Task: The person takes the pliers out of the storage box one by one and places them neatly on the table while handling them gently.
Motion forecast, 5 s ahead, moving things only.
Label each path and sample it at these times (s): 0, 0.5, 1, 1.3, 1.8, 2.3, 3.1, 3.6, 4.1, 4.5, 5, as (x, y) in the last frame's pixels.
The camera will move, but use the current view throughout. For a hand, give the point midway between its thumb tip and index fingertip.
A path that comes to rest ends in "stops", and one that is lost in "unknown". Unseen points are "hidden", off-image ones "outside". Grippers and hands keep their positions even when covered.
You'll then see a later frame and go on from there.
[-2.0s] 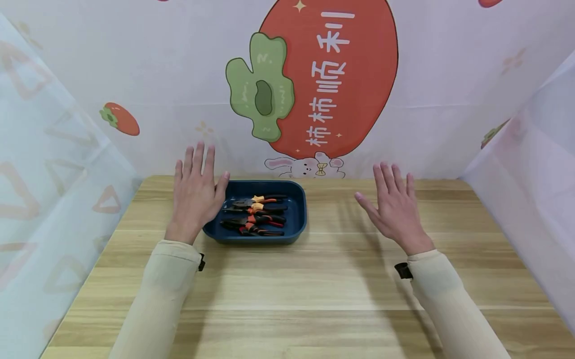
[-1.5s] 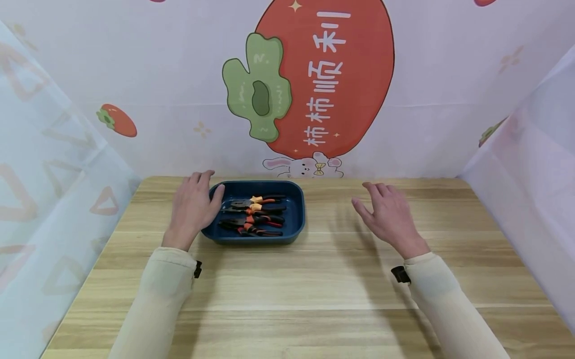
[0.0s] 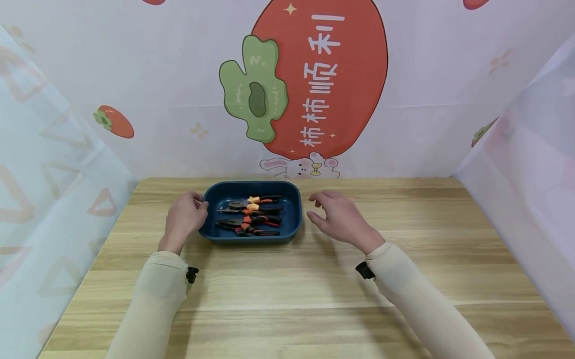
right hand: (305, 209) (294, 207) (280, 205) (273, 205) (259, 211) (251, 217) (246, 227) (247, 229) (248, 229) (248, 229) (250, 224)

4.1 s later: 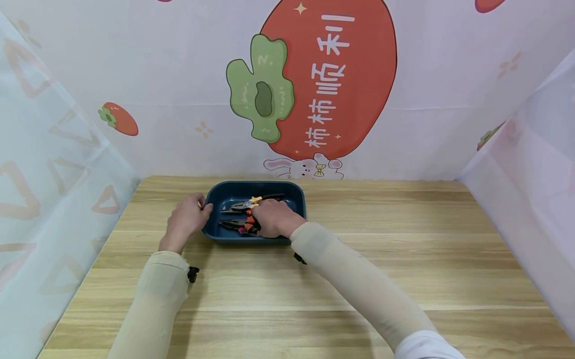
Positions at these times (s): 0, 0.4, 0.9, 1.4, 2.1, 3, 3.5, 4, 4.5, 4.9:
black and red-orange needle-nose pliers: (250, 223) (250, 223) (251, 218) (254, 215) (259, 209) (281, 200) (295, 195) (308, 194) (321, 192) (327, 194)
right hand: (251, 230) (251, 229) (253, 225) (255, 220) (259, 212) (281, 205) (294, 202) (308, 202) (320, 202) (325, 203)

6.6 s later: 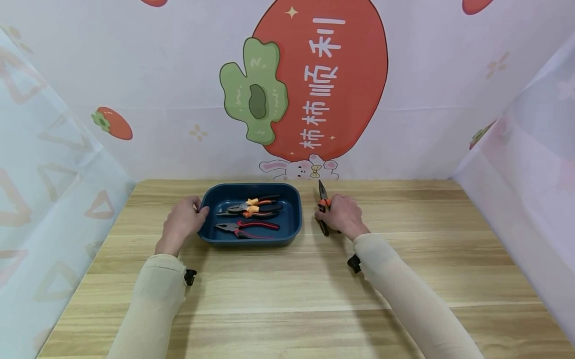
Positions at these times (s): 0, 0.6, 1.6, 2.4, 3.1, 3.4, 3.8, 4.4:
right hand: (320, 214) (320, 215) (320, 216) (320, 216) (321, 215) (321, 212) (317, 210) (304, 204)

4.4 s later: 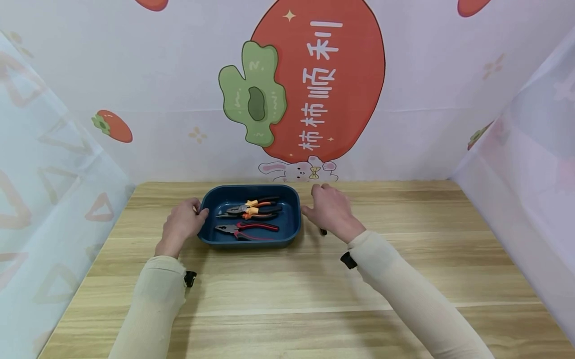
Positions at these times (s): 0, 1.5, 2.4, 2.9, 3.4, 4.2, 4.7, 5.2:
right hand: (303, 205) (272, 203) (255, 207) (250, 208) (249, 209) (250, 211) stops

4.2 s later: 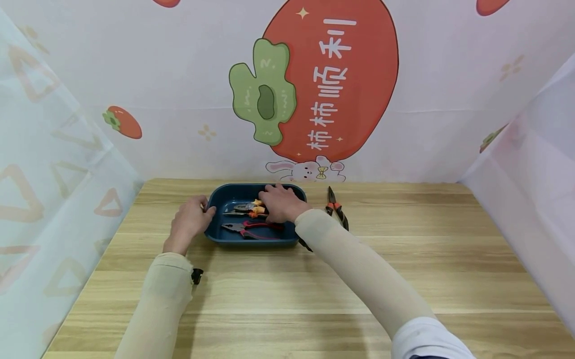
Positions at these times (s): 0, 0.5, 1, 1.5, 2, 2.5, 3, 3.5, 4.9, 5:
yellow and black combination pliers: (260, 206) (260, 208) (260, 208) (261, 207) (261, 208) (262, 208) (261, 205) (264, 205) (290, 201) (295, 200)
right hand: (257, 210) (258, 211) (259, 213) (259, 212) (258, 211) (259, 210) (258, 207) (260, 207) (288, 205) (293, 205)

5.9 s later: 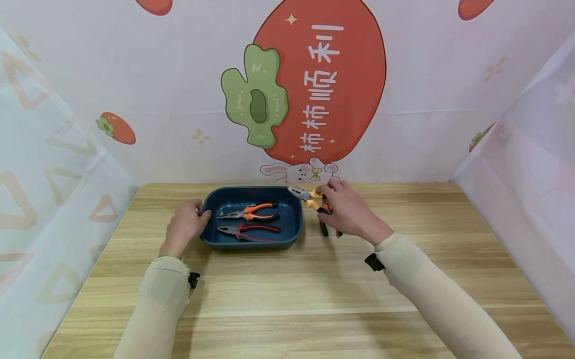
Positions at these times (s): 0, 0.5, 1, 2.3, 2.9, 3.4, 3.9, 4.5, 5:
yellow and black combination pliers: (314, 198) (328, 200) (339, 200) (354, 206) stops
right hand: (314, 205) (326, 206) (337, 207) (352, 214) (352, 217) stops

